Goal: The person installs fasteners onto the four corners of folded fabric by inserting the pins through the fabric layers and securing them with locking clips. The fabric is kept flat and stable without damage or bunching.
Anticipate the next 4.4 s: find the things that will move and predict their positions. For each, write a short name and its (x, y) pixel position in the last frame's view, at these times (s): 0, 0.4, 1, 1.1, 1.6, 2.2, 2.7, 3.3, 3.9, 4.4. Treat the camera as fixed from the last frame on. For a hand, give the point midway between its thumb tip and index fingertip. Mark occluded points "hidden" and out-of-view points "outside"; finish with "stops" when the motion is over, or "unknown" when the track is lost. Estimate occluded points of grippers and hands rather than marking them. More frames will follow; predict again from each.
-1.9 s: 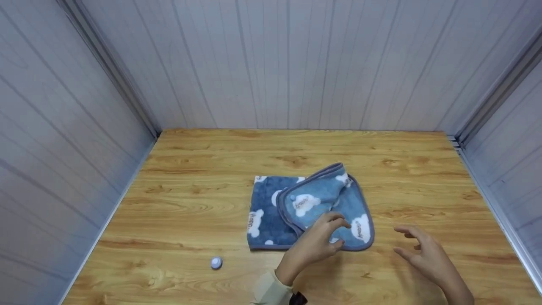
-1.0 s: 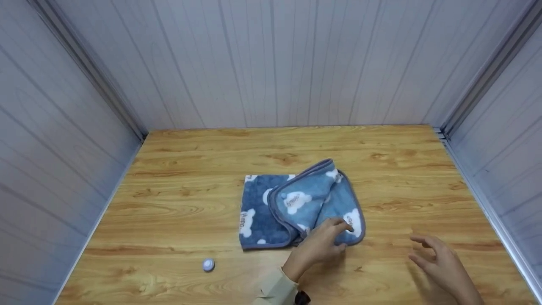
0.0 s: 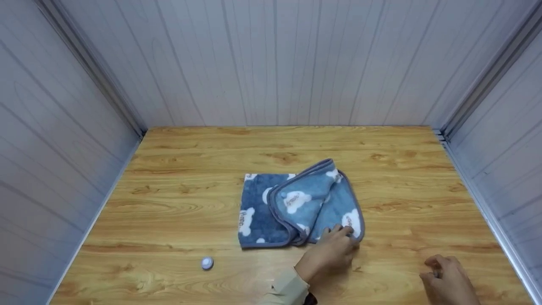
left hand: (354, 251) (355, 244) (348, 231) (346, 228) (344, 233) (345, 224) (340, 217) (334, 209) (329, 205) (325, 204)
right hand: (419, 267) (421, 273) (418, 272) (417, 272) (413, 270) (407, 265) (397, 254) (380, 238) (358, 221) (345, 214)

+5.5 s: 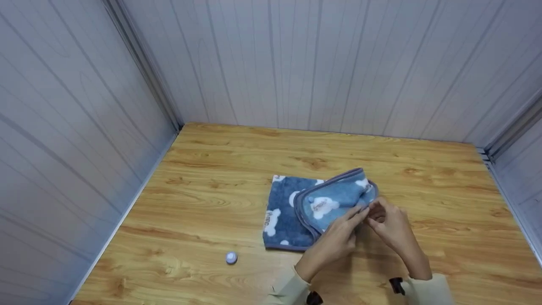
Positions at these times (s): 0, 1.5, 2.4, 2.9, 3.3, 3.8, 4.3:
left hand: (358, 216) (328, 233) (310, 229) (296, 231) (286, 231) (274, 235) (261, 239)
right hand: (364, 212) (369, 219) stops

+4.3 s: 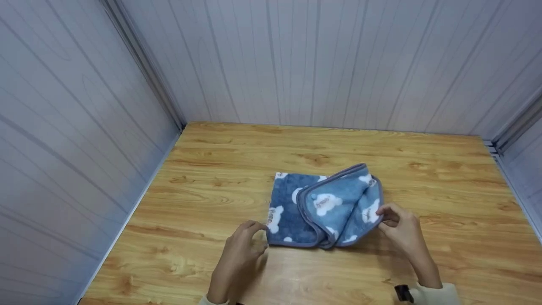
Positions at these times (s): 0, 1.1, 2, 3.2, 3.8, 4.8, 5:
round white locking clip: hidden hidden (241, 248) (251, 241) (265, 229) (295, 220) (300, 219)
left hand: (264, 236) (245, 245) (240, 249) (251, 239) (266, 229) (294, 221) (299, 220)

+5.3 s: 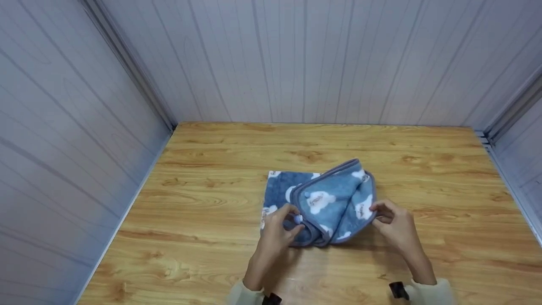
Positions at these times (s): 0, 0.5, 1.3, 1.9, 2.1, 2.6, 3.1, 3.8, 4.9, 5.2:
round white locking clip: (298, 219) (308, 216) (321, 214) (328, 211) (331, 211) (337, 211) (340, 213) (343, 214) hidden hidden
left hand: (299, 219) (307, 217) (320, 214) (328, 211) (330, 211) (337, 211) (341, 212) (344, 214) (336, 215) (319, 201)
right hand: (369, 213) (368, 212) (365, 210) (364, 209) (362, 209) (358, 209) (355, 211) (354, 211) (359, 204) (345, 192)

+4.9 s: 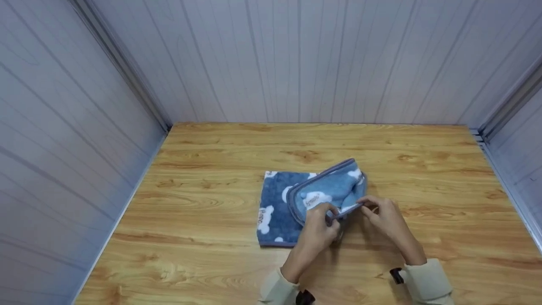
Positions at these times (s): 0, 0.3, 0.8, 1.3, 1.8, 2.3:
blue-headed fastener pin: hidden (327, 204) (313, 203) (312, 204) (314, 202) hidden
left hand: (333, 215) (315, 201) (298, 202) (292, 193) (306, 195) (328, 203)
right hand: (355, 203) (341, 191) (315, 187) (306, 187) (311, 191) (327, 191)

